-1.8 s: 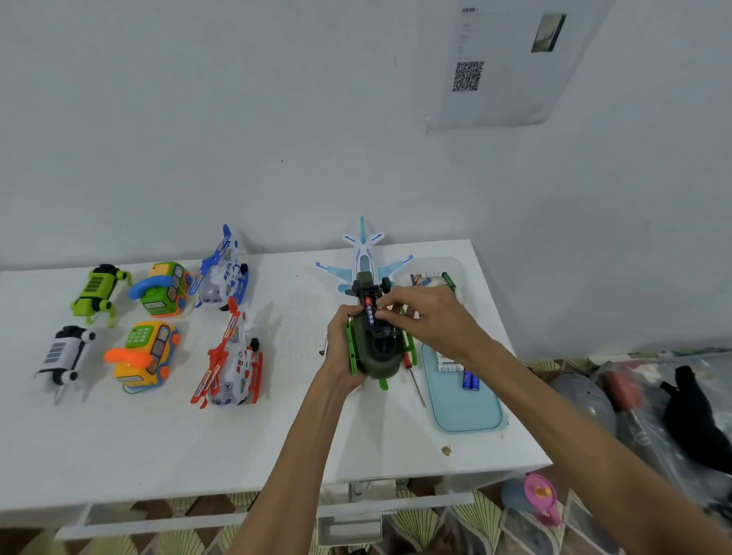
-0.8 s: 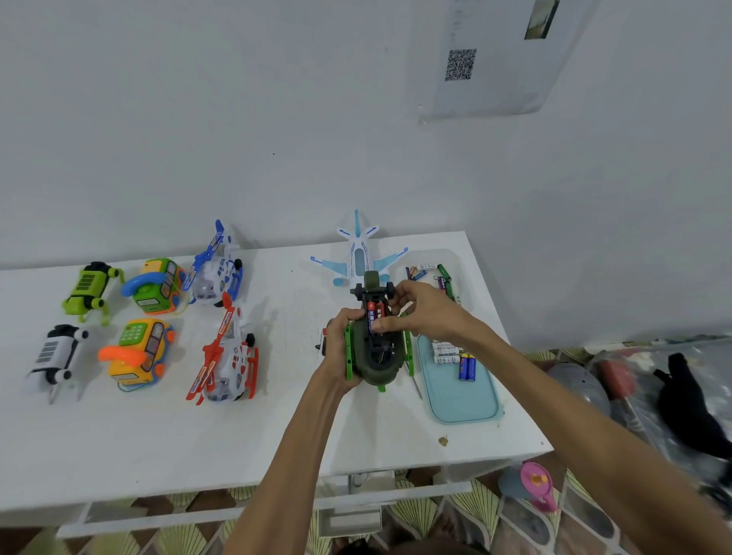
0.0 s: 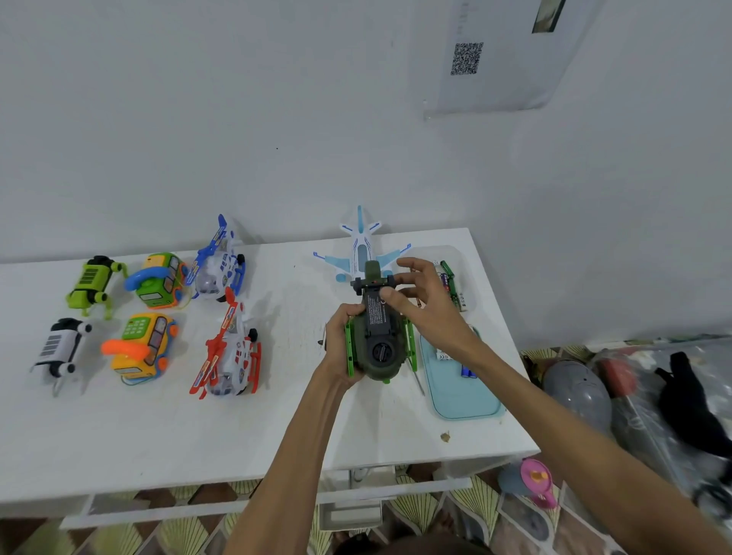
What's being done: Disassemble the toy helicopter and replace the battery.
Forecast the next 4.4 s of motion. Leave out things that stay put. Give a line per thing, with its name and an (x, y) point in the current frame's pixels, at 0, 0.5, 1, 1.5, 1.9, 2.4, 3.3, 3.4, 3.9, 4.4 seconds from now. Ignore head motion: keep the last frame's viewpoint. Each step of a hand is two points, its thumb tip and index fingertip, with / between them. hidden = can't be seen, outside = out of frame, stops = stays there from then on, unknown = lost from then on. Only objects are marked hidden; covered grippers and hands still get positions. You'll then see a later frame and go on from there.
green toy helicopter: (377, 335) (375, 337) (350, 317) (362, 320) (332, 311) (309, 309) (313, 300) (314, 299) (316, 302) (311, 306)
orange-handled screwdriver: (413, 365) (413, 365) (413, 365) (413, 365) (403, 352) (392, 256) (306, 244) (308, 244) (310, 248) (313, 252)
left hand: (366, 309)/(390, 313) (376, 305)/(389, 307) (339, 290)/(358, 292) (353, 280)/(368, 290) (328, 277)/(337, 282) (308, 280)/(314, 282) (310, 274)/(314, 276) (312, 273)/(315, 275) (314, 273)/(317, 276) (311, 278)/(312, 280)
right hand: (384, 291)/(397, 266) (379, 290)/(385, 290) (396, 310)/(400, 329) (352, 284)/(352, 279) (397, 332)/(407, 336) (390, 253)/(398, 243) (355, 238)/(358, 223) (357, 238)/(359, 223) (359, 240)/(361, 223) (348, 240)/(359, 234)

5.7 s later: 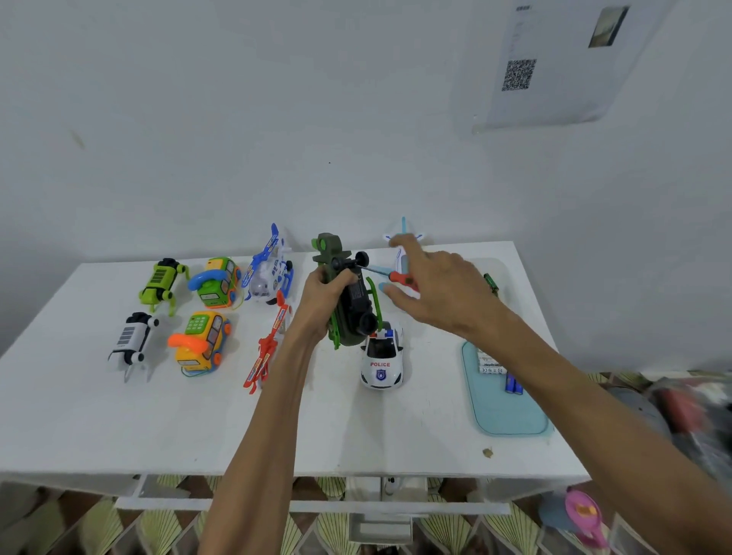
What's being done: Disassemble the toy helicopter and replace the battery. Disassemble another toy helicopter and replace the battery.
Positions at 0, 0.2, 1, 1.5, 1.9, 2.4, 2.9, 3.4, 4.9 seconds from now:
green toy helicopter: (349, 302) (346, 296) (325, 247) (310, 262) (324, 268) (324, 273) stops
red and white toy helicopter: (268, 349) (268, 349) (268, 349) (268, 349) (268, 349) (268, 349) (268, 349) (265, 334) (416, 315)
orange-handled screwdriver: (397, 277) (390, 271) (366, 250) (325, 230) (334, 243) (342, 246) (304, 317) (319, 297) (477, 309)
left hand: (355, 277)/(351, 274) (353, 268)/(345, 267) (320, 249)/(324, 253) (319, 262)/(303, 256) (331, 270)/(314, 263) (331, 270)/(307, 258) (260, 300)/(260, 306) (282, 330)/(262, 305) (414, 311)/(421, 303)
right hand: (386, 274)/(399, 257) (408, 265)/(411, 295) (328, 263)/(337, 264) (314, 240)/(323, 248) (317, 263)/(331, 261) (331, 259)/(342, 262) (284, 321)/(302, 328) (299, 312)/(307, 310) (472, 308)/(475, 301)

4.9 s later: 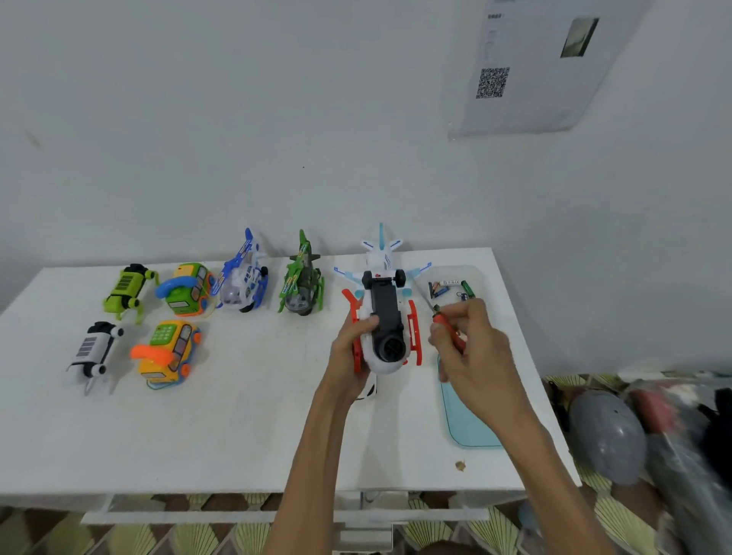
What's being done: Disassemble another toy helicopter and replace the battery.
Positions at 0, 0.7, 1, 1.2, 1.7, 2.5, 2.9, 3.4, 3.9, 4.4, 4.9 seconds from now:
red and white toy helicopter: (385, 327) (373, 330) (375, 328) (377, 330) (382, 329) (387, 340) (362, 340) (351, 347) (360, 339) (349, 331) (337, 337)
orange-handled screwdriver: (444, 325) (422, 311) (431, 311) (433, 311) (436, 300) (435, 228) (463, 246) (405, 345) (422, 399) (412, 367) (405, 346)
white AA battery: hidden hidden hidden hidden hidden hidden hidden hidden hidden (340, 308) (328, 318)
white AA battery: hidden hidden hidden hidden hidden hidden hidden hidden hidden (350, 307) (338, 318)
left hand: (383, 324)/(393, 314) (359, 324)/(379, 319) (361, 322)/(383, 322) (363, 323)/(383, 322) (365, 324)/(388, 324) (374, 331)/(393, 330) (353, 330)/(375, 325) (344, 337)/(365, 333) (347, 331)/(371, 326) (336, 323)/(360, 323) (322, 331)/(347, 324)
right hand: (440, 323)/(443, 315) (411, 305)/(411, 295) (417, 306)/(418, 302) (417, 304)/(419, 296) (418, 288)/(425, 287) (429, 222)/(430, 243) (458, 231)/(451, 250) (409, 355)/(414, 347) (368, 309)/(361, 283) (356, 348)/(349, 334) (396, 357)/(412, 351)

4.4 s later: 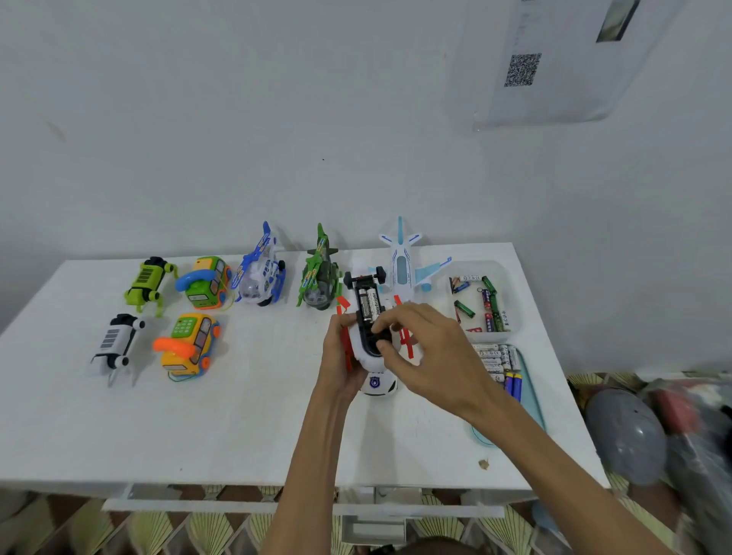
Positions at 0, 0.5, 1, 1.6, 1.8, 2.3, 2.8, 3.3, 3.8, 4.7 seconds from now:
red and white toy helicopter: (372, 326) (360, 332) (361, 326) (366, 326) (368, 327) (378, 338) (390, 353) (396, 361) (374, 351) (387, 352)
orange-handled screwdriver: (434, 364) (425, 342) (460, 273) (411, 320) (414, 345) (442, 306) (423, 276) (427, 253) (446, 296) (448, 391)
white AA battery: (364, 303) (352, 313) (351, 305) (356, 303) (360, 303) (370, 313) (383, 328) (390, 336) (365, 328) (381, 325)
white AA battery: (374, 302) (362, 313) (361, 307) (368, 305) (370, 307) (381, 319) (395, 335) (402, 342) (377, 333) hidden
left hand: (359, 318)/(384, 318) (346, 326)/(372, 319) (356, 320)/(365, 309) (363, 315)/(374, 315) (366, 317)/(378, 313) (376, 329)/(389, 326) (388, 344)/(403, 336) (396, 352)/(411, 343) (370, 344)/(384, 337) (382, 339)/(395, 331)
right hand: (384, 344)/(377, 330) (417, 353)/(433, 347) (443, 262)/(444, 271) (391, 317)/(393, 315) (393, 341)/(393, 331) (424, 292)/(419, 294) (410, 267)/(414, 279) (421, 240)/(422, 260) (438, 297)/(445, 306) (385, 319)/(378, 299)

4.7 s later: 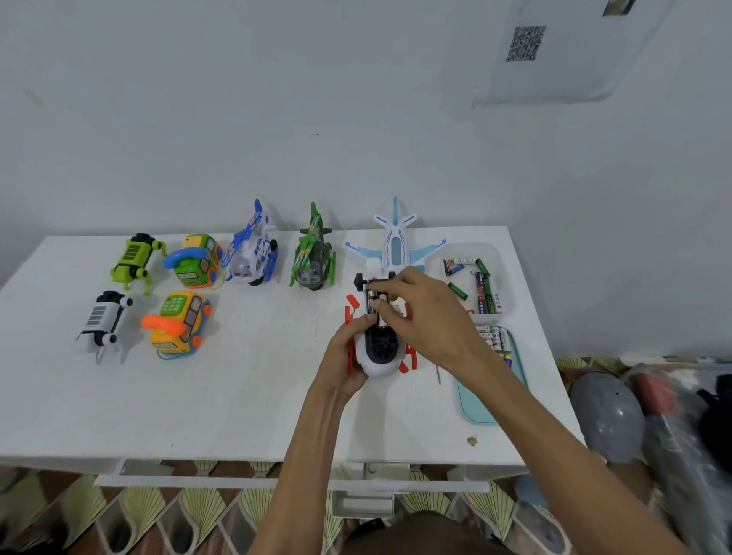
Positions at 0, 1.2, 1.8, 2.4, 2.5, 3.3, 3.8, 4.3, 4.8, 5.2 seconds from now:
red and white toy helicopter: (380, 332) (404, 336) (403, 336) (399, 339) (397, 340) (403, 341) (419, 357) (410, 353) (379, 339) (379, 334)
orange-handled screwdriver: (437, 372) (437, 372) (437, 372) (437, 372) (437, 372) (437, 372) (435, 353) (433, 337) (431, 322) (450, 273)
white AA battery: hidden (409, 316) (409, 316) (404, 318) (404, 319) (477, 335) hidden hidden hidden hidden
white AA battery: hidden (403, 316) (402, 317) (402, 319) (402, 320) (403, 323) (420, 340) (410, 335) (378, 321) (377, 316)
left hand: (375, 318)/(388, 311) (407, 324)/(417, 315) (397, 322)/(412, 314) (385, 318)/(407, 314) (385, 320)/(404, 315) (393, 327)/(406, 320) (418, 344)/(425, 334) (403, 339)/(412, 332) (366, 326)/(388, 321) (365, 320)/(387, 315)
right hand: (379, 298)/(372, 278) (469, 373)/(462, 366) (459, 295)/(451, 287) (414, 331)/(395, 325) (414, 331)/(391, 326) (479, 336)/(480, 338) (480, 371)/(473, 366) (465, 349)/(461, 344) (430, 329)/(437, 333) (436, 276)/(445, 272)

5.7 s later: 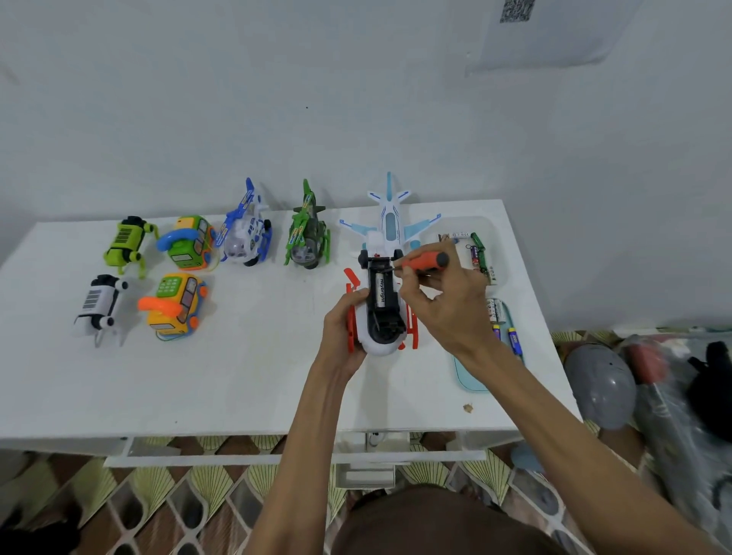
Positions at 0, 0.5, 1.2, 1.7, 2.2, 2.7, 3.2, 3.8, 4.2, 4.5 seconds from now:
red and white toy helicopter: (382, 308) (383, 304) (383, 305) (400, 316) (404, 319) (405, 316) (410, 318) (411, 328) (400, 318) (383, 315)
orange-handled screwdriver: (421, 262) (431, 276) (432, 302) (446, 319) (469, 329) (467, 304) (470, 283) (478, 225) (489, 220) (440, 284)
white AA battery: (380, 289) (380, 286) (382, 285) (403, 295) (408, 299) (406, 294) (413, 297) (414, 309) (399, 297) (381, 294)
left hand: (366, 294)/(387, 289) (370, 291)/(390, 289) (370, 291)/(394, 289) (391, 296)/(412, 297) (400, 300)/(419, 303) (398, 297)/(419, 293) (405, 301)/(420, 297) (402, 313)/(419, 310) (387, 305)/(410, 298) (369, 301)/(391, 295)
right hand: (408, 267)/(417, 257) (415, 277)/(424, 270) (417, 302)/(422, 292) (427, 320)/(431, 301) (448, 317)/(449, 310) (446, 303)/(442, 295) (453, 279)/(452, 272) (463, 235)/(462, 236) (478, 219)/(472, 228) (436, 290)/(446, 295)

